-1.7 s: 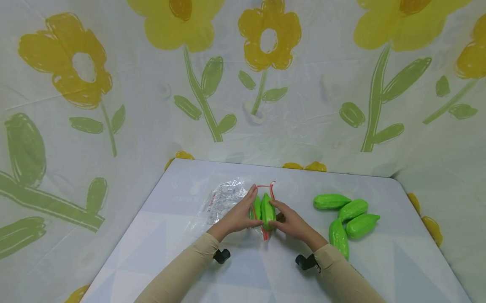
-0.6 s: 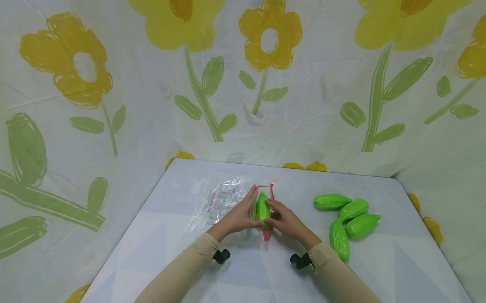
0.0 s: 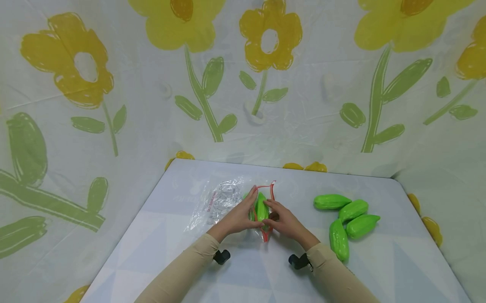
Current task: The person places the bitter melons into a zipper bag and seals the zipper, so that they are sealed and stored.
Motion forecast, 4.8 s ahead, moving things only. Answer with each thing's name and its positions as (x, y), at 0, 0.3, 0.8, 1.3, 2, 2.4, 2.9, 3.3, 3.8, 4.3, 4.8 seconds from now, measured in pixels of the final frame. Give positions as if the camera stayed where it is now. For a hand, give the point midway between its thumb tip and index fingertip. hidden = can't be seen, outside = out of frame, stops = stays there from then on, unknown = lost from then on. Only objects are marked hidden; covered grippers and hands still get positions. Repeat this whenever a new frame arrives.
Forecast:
green bitter melon: (339, 240) (339, 240) (339, 240) (339, 240) (339, 240) (339, 240) (339, 240) (339, 240) (339, 241) (334, 238) (317, 229)
right hand: (261, 212) (261, 213) (266, 212) (275, 213) (295, 214) (308, 214) (325, 218) (337, 225) (340, 237) (332, 239) (316, 230)

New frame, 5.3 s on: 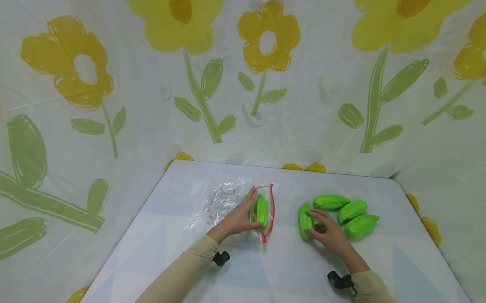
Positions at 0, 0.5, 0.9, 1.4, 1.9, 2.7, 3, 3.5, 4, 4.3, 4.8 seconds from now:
green bitter melon: (305, 221) (305, 221) (305, 221) (304, 221) (299, 219) (286, 217) (282, 217) (278, 216) (273, 215) (271, 215) (269, 213)
right hand: (305, 222) (304, 222) (303, 222) (302, 222) (297, 220) (284, 221) (280, 221) (276, 219) (271, 217) (268, 217) (268, 213)

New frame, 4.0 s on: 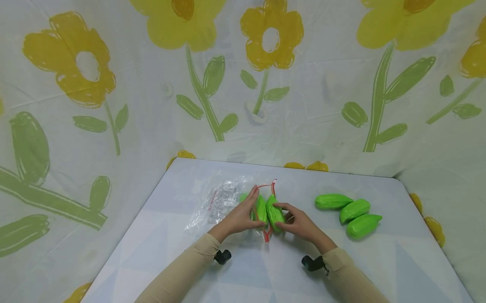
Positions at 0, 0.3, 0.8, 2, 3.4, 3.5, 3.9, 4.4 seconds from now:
green bitter melon: (275, 214) (273, 214) (270, 211) (265, 210) stops
right hand: (272, 216) (270, 216) (270, 212) (263, 212) (290, 215) (293, 215) (307, 217) (324, 219)

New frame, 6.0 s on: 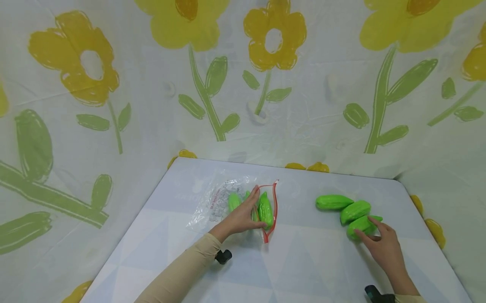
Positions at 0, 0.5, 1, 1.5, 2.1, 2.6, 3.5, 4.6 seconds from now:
green bitter melon: (363, 227) (361, 228) (343, 231) (322, 226) (313, 223) (312, 223) (309, 222) (297, 219)
right hand: (363, 225) (357, 228) (339, 231) (319, 230) (310, 226) (310, 226) (308, 225) (296, 223)

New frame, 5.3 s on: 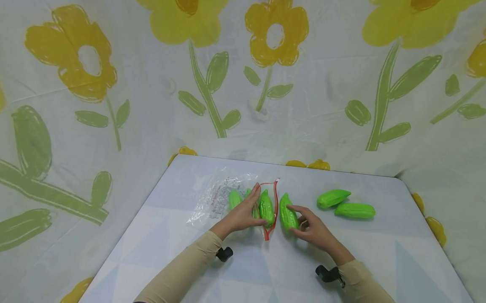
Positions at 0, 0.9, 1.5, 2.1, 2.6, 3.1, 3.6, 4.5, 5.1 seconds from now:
green bitter melon: (288, 214) (280, 214) (275, 211) (273, 209) (268, 209) stops
right hand: (287, 219) (278, 219) (274, 215) (274, 212) (269, 212) (267, 212) (269, 212) (292, 216) (316, 216)

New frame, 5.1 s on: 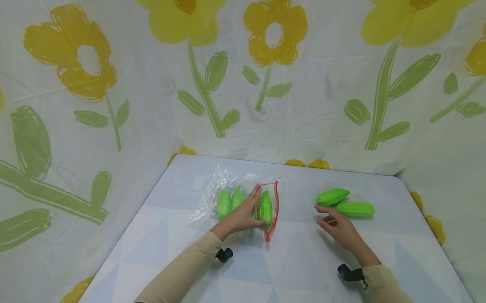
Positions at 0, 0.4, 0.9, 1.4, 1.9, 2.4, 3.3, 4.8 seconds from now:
green bitter melon: (355, 210) (355, 210) (352, 209) (353, 209) (354, 209) (352, 211) (326, 219) (307, 216)
right hand: (316, 215) (330, 214) (348, 210) (356, 208) (358, 210) (357, 213) (327, 223) (310, 219)

